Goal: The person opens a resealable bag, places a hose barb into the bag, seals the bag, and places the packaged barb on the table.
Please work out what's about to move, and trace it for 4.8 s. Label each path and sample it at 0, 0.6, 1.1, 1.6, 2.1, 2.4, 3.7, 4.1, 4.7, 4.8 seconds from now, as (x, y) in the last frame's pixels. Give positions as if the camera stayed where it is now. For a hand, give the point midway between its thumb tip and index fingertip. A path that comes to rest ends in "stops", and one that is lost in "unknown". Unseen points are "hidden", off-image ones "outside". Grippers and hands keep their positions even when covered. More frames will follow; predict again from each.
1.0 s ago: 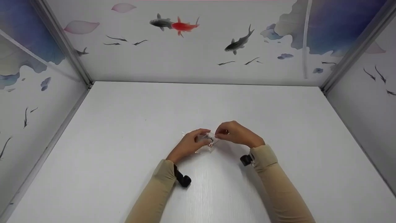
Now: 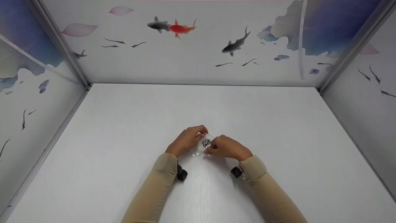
clear resealable bag with metal hose barbs: (201, 147) (200, 151) (205, 149) (210, 142) (211, 136) stops
left hand: (209, 135) (206, 136) (202, 133) (203, 128) (202, 124) (204, 124) (208, 124) stops
right hand: (213, 154) (217, 151) (220, 139) (225, 129) (227, 126) (227, 125) (226, 125) stops

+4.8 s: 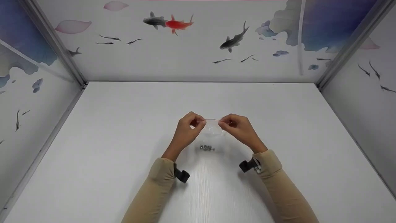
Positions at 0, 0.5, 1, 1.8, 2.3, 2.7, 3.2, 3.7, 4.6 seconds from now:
left hand: (208, 122) (208, 123) (210, 123) (211, 123) (211, 123) (209, 123) (205, 126) (204, 126) (201, 114)
right hand: (222, 125) (221, 125) (219, 126) (217, 125) (214, 125) (216, 125) (225, 126) (228, 126) (224, 115)

